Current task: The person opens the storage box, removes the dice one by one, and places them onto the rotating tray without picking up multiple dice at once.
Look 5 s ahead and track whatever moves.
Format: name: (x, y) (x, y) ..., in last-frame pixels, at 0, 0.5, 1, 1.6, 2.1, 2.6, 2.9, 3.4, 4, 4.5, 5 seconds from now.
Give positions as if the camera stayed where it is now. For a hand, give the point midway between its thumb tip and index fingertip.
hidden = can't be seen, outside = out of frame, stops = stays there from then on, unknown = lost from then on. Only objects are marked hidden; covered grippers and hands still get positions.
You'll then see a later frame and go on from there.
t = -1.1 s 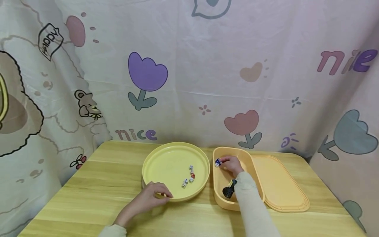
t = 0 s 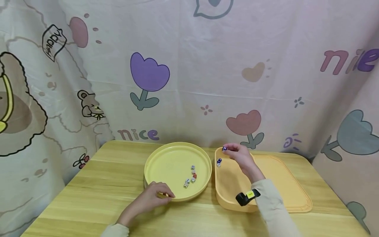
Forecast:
blue die: (224, 149) (221, 159) (206, 171) (201, 178) (191, 188) stops
right hand: (220, 151) (217, 162) (202, 174) (199, 170) (201, 168) (204, 166) (210, 162) (221, 145) (220, 148) (218, 158) (218, 162)

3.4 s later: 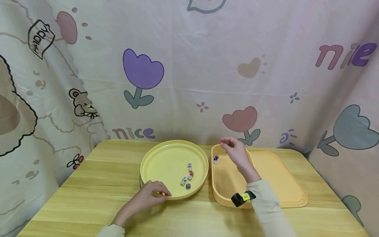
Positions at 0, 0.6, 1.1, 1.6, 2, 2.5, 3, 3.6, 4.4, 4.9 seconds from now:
blue die: (217, 157) (217, 157) (217, 157) (216, 158) (216, 157) (217, 158) (221, 154) (218, 151) (201, 167) (197, 167)
right hand: (217, 143) (216, 146) (215, 156) (214, 159) (214, 160) (215, 160) (217, 156) (213, 154) (196, 170) (193, 170)

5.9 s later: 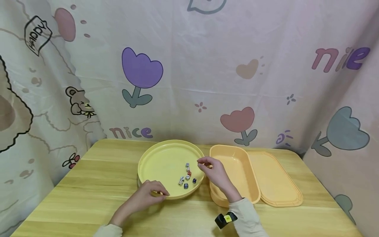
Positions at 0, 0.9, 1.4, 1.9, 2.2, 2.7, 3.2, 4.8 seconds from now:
right hand: (194, 164) (208, 150) (211, 144) (212, 152) (213, 159) (212, 164) (212, 166) (214, 161)

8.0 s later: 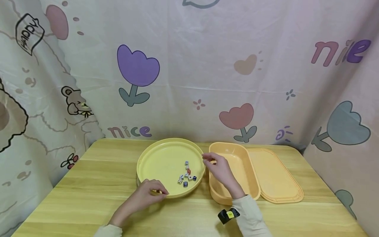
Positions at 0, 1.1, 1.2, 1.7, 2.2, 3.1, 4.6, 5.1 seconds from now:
blue die: (213, 158) (213, 158) (213, 158) (213, 158) (213, 158) (213, 158) (195, 154) (191, 154)
right hand: (199, 159) (214, 145) (215, 146) (212, 154) (211, 158) (210, 160) (190, 156) (186, 157)

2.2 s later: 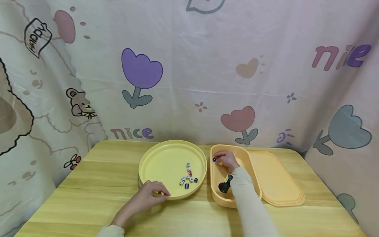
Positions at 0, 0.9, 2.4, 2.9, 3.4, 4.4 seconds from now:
blue die: (214, 160) (215, 160) (197, 155) (192, 156) (196, 174) (196, 174)
right hand: (212, 160) (211, 162) (192, 158) (187, 158) (189, 156) (193, 154)

